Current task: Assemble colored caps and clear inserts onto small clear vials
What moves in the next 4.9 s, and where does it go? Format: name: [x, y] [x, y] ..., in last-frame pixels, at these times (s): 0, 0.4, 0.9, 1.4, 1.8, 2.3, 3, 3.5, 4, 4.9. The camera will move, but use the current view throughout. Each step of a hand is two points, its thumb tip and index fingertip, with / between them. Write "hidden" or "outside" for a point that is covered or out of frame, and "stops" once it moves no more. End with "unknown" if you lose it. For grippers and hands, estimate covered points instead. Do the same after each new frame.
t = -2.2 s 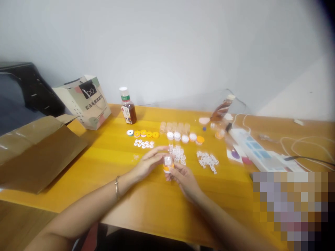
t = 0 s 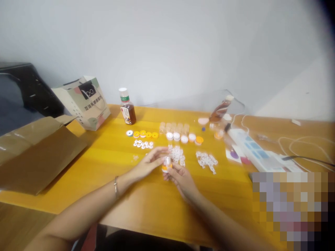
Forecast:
clear vial with orange and white cap: [166, 165] [167, 165] [165, 167] [166, 163] [165, 169] [165, 165] [173, 163] [223, 142] [220, 140] [220, 140]
left hand: [164, 159]/[168, 150] [165, 158]/[167, 156] [167, 164]/[169, 163] [168, 164]/[172, 161] [167, 167]/[172, 171] [169, 165]/[168, 166] [170, 178]/[173, 157] [161, 209]/[174, 186] [161, 208]/[174, 185] [135, 143]/[136, 144]
right hand: [167, 168]/[165, 168] [167, 168]/[165, 168] [165, 172]/[163, 174] [169, 167]/[164, 171] [174, 168]/[163, 173] [168, 168]/[162, 170] [175, 160]/[175, 158] [222, 140]/[226, 140] [202, 150]/[203, 151] [176, 175]/[181, 182]

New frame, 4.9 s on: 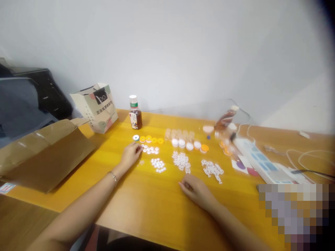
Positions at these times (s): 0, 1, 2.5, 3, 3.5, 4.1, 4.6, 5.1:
large white round cap: [136, 137] [136, 137] [169, 179] stops
small white disc insert: [142, 147] [169, 179] hidden hidden hidden hidden hidden hidden
left hand: [141, 148]/[142, 148] [149, 151]/[149, 146] [168, 183]/[170, 171] [136, 164]/[137, 165] [145, 165]/[145, 167] [168, 172]/[167, 175] [168, 175]/[172, 171] [167, 178]/[170, 176]
right hand: [182, 182]/[187, 190] [182, 182]/[188, 189] [182, 182]/[186, 189] [182, 182]/[187, 189] [181, 179]/[185, 186] [170, 174]/[170, 177] [171, 174]/[172, 177] [173, 180]/[173, 174]

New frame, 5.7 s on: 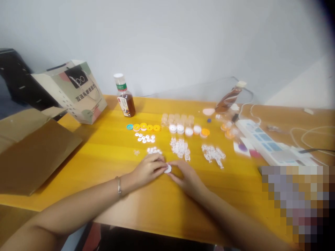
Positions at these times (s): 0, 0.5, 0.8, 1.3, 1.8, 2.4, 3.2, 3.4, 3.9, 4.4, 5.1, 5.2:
left hand: [166, 168]/[170, 167] [162, 173]/[168, 167] [162, 173]/[169, 168] [163, 175]/[169, 168] [164, 178]/[168, 171] [167, 168]/[167, 168] [147, 150]/[150, 149] [147, 151]/[151, 150] [148, 151]/[149, 151] [155, 160]/[160, 159] [164, 166]/[165, 167] [164, 166]/[164, 167]
right hand: [171, 173]/[168, 167] [171, 172]/[168, 168] [171, 172]/[168, 169] [171, 172]/[167, 168] [172, 173]/[166, 173] [171, 173]/[167, 173] [167, 172]/[167, 163] [167, 171]/[167, 161] [168, 171]/[167, 160] [167, 173]/[168, 163] [165, 175]/[165, 166] [164, 175]/[165, 167]

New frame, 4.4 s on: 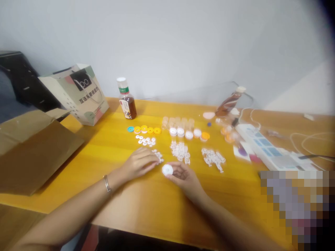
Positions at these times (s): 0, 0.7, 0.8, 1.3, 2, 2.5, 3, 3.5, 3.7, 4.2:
left hand: [155, 163]/[160, 162] [164, 169]/[165, 170] [164, 169]/[164, 170] [165, 169]/[163, 165] [146, 146]/[150, 145] [148, 150]/[149, 152] [147, 150]/[145, 152] [160, 171]/[166, 169] [162, 172]/[166, 170] [162, 174]/[168, 171]
right hand: [167, 176]/[168, 166] [165, 178]/[165, 169] [164, 178]/[165, 170] [164, 179]/[164, 171] [168, 172]/[169, 163] [170, 171]/[172, 160] [172, 169]/[171, 159] [171, 171]/[170, 160] stops

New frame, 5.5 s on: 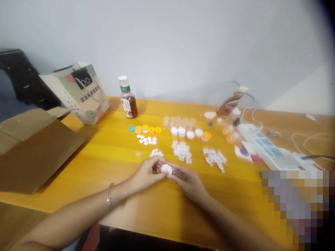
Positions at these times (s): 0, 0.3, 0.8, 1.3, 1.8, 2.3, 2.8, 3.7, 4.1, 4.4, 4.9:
large white round cap: [166, 169] [167, 170] [167, 170] [166, 170] [171, 166] [182, 158] [183, 163] [179, 165] [183, 160] [183, 157] [179, 160]
orange round cap: [207, 135] [207, 135] [207, 135] [207, 135] [207, 135] [207, 135] [205, 134] [201, 132] [169, 143] [171, 150] [172, 158]
left hand: [167, 172]/[167, 166] [168, 174]/[166, 169] [167, 173]/[167, 169] [165, 174]/[166, 168] [164, 162]/[166, 160] [178, 134]/[179, 134] [208, 138]/[208, 139] [203, 138]/[202, 133] [168, 146]/[171, 134] [168, 150]/[174, 147] [171, 163]/[175, 152]
right hand: [170, 176]/[166, 164] [170, 177]/[166, 165] [169, 176]/[166, 164] [169, 177]/[166, 165] [172, 172]/[172, 162] [182, 165]/[185, 154] [183, 170]/[185, 157] [180, 171]/[182, 159] [183, 167]/[185, 155] [183, 164]/[186, 153] [180, 167]/[181, 156]

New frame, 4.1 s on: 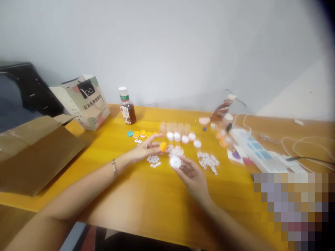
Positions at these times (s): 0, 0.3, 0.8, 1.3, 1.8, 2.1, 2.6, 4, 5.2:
large white round cap: [175, 162] [176, 159] [173, 162] [172, 164] [171, 164] [171, 164] [170, 164] [167, 173] [165, 177]
orange round cap: [163, 146] [165, 153] [166, 160] [168, 163] [167, 164] [163, 161] [156, 185] stops
left hand: [162, 149]/[165, 138] [162, 152]/[168, 150] [165, 164]/[169, 155] [169, 168]/[168, 160] [170, 169]/[167, 163] [165, 168]/[164, 161] [162, 184]/[161, 176] [162, 173]/[167, 172] [163, 175]/[166, 174]
right hand: [175, 168]/[178, 157] [176, 165]/[179, 156] [173, 168]/[175, 159] [172, 170]/[171, 161] [171, 171]/[170, 162] [171, 169]/[171, 161] [170, 169]/[170, 160] [167, 173]/[165, 168] [165, 177]/[165, 174]

